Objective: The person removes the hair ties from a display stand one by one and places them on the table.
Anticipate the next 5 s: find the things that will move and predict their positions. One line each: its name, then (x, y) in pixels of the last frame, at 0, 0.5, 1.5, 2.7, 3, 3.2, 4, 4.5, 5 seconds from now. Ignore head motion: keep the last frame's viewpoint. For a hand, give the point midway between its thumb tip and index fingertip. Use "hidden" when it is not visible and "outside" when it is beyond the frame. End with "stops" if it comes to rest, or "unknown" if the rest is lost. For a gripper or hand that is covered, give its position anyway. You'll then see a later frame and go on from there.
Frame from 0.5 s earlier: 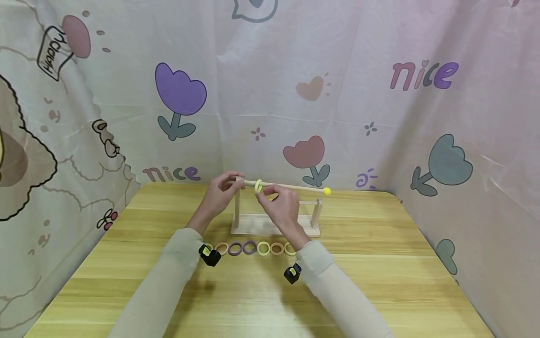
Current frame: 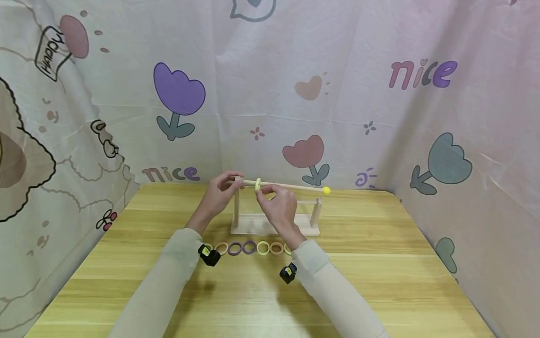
pale yellow hair tie: (258, 185) (259, 186) (273, 188) (296, 188) (305, 189) (310, 189) (323, 192) (326, 191) (329, 192)
right hand: (253, 191) (253, 191) (266, 193) (297, 187) (307, 188) (313, 188) (327, 191) (333, 191) (333, 191)

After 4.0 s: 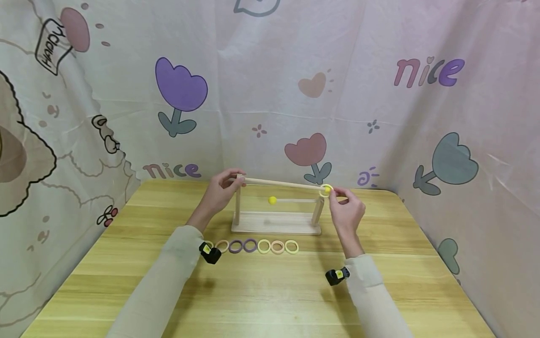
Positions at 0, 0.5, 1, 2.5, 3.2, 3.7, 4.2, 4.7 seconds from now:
pale yellow hair tie: (326, 191) (329, 190) (331, 191) (326, 215) (315, 228) (308, 237) (306, 241) (306, 243)
right hand: (330, 190) (335, 191) (335, 190) (329, 213) (317, 226) (309, 234) (307, 238) (305, 241)

